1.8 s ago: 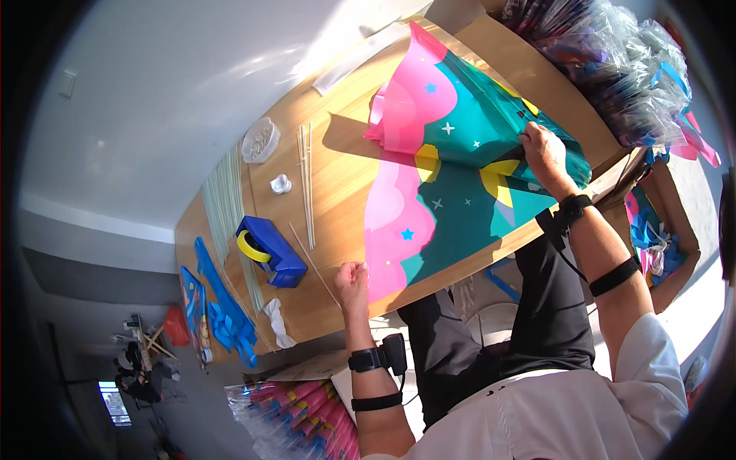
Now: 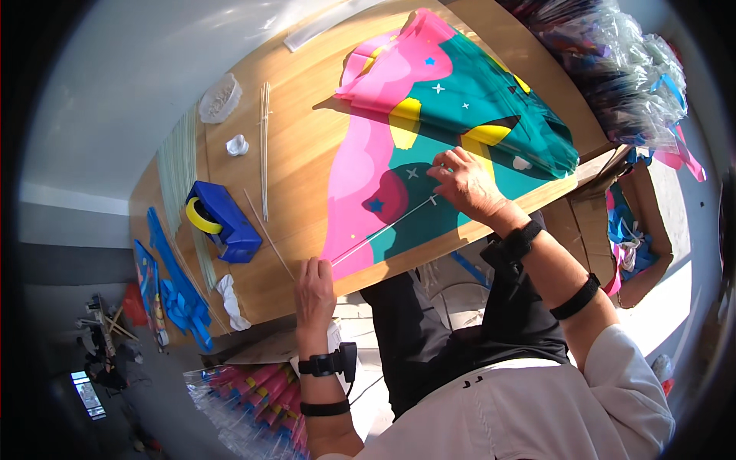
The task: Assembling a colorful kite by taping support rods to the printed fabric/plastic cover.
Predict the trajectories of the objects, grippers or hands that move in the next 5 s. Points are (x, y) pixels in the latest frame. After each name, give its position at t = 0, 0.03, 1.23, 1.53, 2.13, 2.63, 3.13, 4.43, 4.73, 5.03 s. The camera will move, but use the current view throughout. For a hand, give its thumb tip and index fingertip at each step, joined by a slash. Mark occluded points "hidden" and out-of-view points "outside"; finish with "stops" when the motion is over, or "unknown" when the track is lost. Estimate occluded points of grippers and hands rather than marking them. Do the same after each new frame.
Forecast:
white support rod with connector: (432, 199) (432, 198) (443, 221) (442, 221) (440, 222) (430, 229) stops
long thin wooden stick: (275, 247) (275, 247) (275, 247) (275, 247) (275, 247) (275, 247) (275, 247) (276, 265) (277, 284) (288, 319)
left hand: (323, 277)/(326, 270) (323, 275)/(326, 268) (408, 274)/(376, 249) stops
right hand: (439, 191)/(433, 175) (440, 192)/(435, 179) (484, 204)/(482, 201) (481, 205)/(481, 201) (475, 207)/(476, 204) (441, 226)/(444, 224) (437, 227)/(439, 223) (422, 239)/(421, 224) (343, 303)/(353, 300) (328, 322)/(333, 325)

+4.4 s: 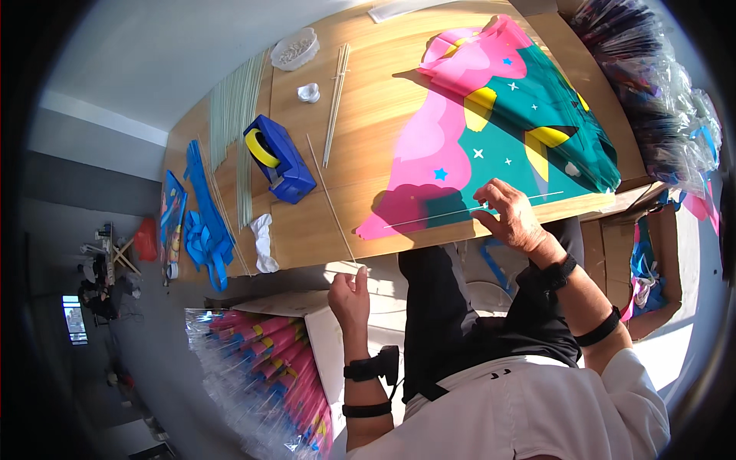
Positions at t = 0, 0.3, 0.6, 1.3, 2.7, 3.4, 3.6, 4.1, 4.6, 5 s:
long thin wooden stick: (331, 207) (341, 218) (351, 253) (347, 259) (340, 205) (328, 195) stops
long strip of clear tape: hidden hidden hidden hidden (352, 282) (328, 271) (334, 270) (331, 268) (340, 270) (430, 251)
left hand: (360, 271)/(353, 282) (374, 276)/(381, 284) (395, 321)/(403, 323) (282, 173)/(282, 175) (379, 358)/(378, 359) (394, 360)/(393, 360) (395, 358)/(395, 360) (393, 357)/(392, 358) (374, 365)/(372, 363) (365, 335)/(364, 333)
right hand: (477, 214)/(480, 200) (386, 262)/(395, 262) (363, 279)/(367, 285) (367, 288)/(371, 293) (352, 221)/(361, 223) (292, 191)/(298, 191) (299, 194)/(304, 196) (292, 189)/(297, 189) (320, 183)/(325, 180) (517, 155)/(516, 157)

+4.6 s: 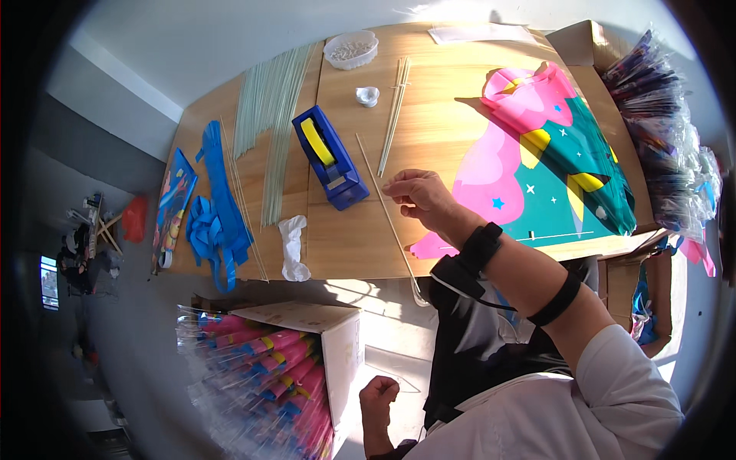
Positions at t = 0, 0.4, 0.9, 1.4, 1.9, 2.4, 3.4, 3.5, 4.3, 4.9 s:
long strip of clear tape: (385, 285) (491, 275) (547, 279) (532, 244) (522, 241) stops
left hand: (397, 387)/(395, 385) (403, 356)/(402, 354) (435, 323)/(432, 320) (417, 254)/(417, 254) (410, 240)/(409, 243) (411, 245)/(412, 247) (407, 248)/(410, 248) (408, 248)/(411, 248) (415, 249)/(415, 248) (414, 246)/(408, 246)
right hand: (384, 190)/(390, 188) (572, 196)/(569, 197) (609, 253)/(606, 254) (592, 236)/(592, 237) stops

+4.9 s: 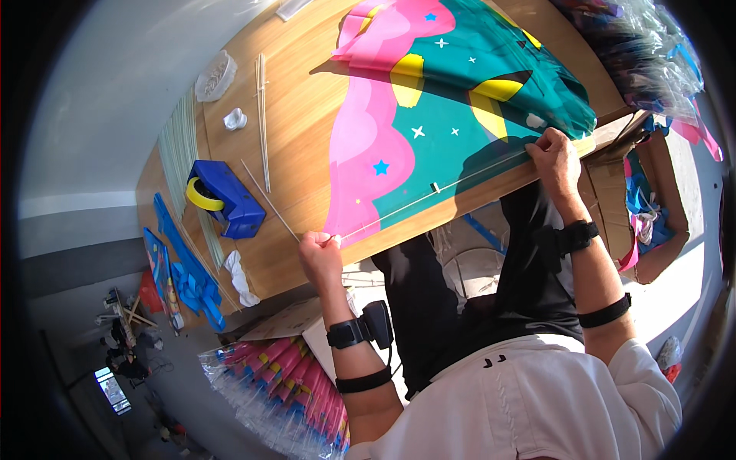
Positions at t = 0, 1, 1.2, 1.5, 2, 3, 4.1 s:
left hand: (334, 236)/(327, 239) (414, 239)/(383, 206) (441, 232)/(418, 194) (442, 230)/(415, 194) (352, 248)/(313, 234) (225, 223)/(224, 226) (243, 227)/(241, 231)
right hand: (530, 147)/(541, 150) (476, 206)/(481, 163) (448, 238)/(442, 181) (452, 237)/(450, 180) (523, 200)/(520, 139) (465, 162)/(466, 143) (466, 164)/(466, 144)

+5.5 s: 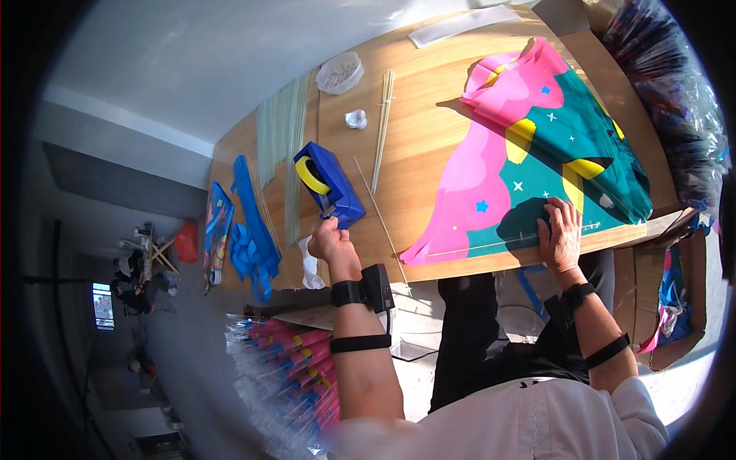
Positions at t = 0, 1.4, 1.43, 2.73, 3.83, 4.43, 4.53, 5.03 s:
short piece of clear tape: (329, 214) (520, 235) stops
left hand: (337, 218)/(326, 223) (513, 234)/(499, 227) (513, 234)/(499, 226) (498, 232)/(508, 241) (498, 228)/(503, 239) (509, 253)/(507, 232) (518, 259)/(513, 230) (498, 271)/(475, 235)
right hand: (545, 222)/(550, 205) (540, 268)/(542, 241) (539, 268)/(541, 241) (525, 275)/(529, 232) (534, 266)/(519, 240) (534, 262)/(528, 229) (532, 262)/(526, 227) (550, 263)/(550, 228)

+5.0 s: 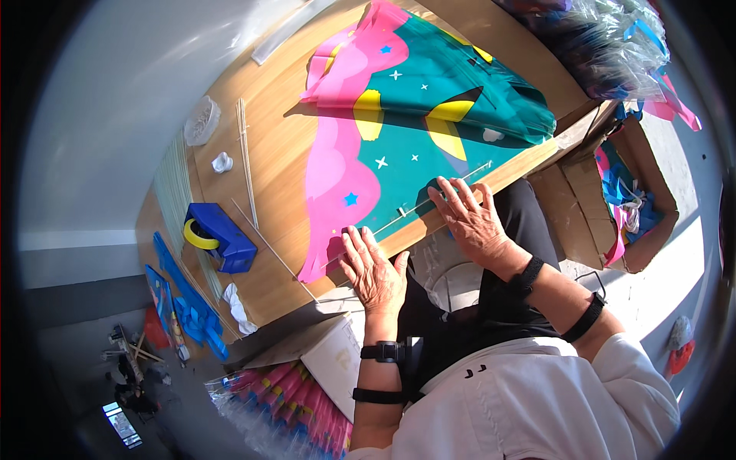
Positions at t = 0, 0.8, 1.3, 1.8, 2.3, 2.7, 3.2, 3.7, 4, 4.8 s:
pink and teal kite cover: (379, 179) (385, 177) (385, 178) (386, 178) (384, 179) (368, 162) (423, 87) (420, 96) (420, 92) (414, 97)
white support rod with connector: hidden hidden hidden hidden hidden hidden hidden (248, 157) (342, 155) (412, 206)
left hand: (403, 253)/(361, 229) (312, 256)/(312, 262) (307, 255)/(303, 260) (314, 257)/(311, 258) (315, 254)/(313, 260) (276, 234)/(289, 237) (257, 205)/(253, 211) (251, 211)/(252, 214) (294, 251)/(293, 248) (382, 268)/(350, 249)
right hand: (454, 223)/(436, 190) (460, 236)/(448, 182) (455, 217)/(449, 181) unknown

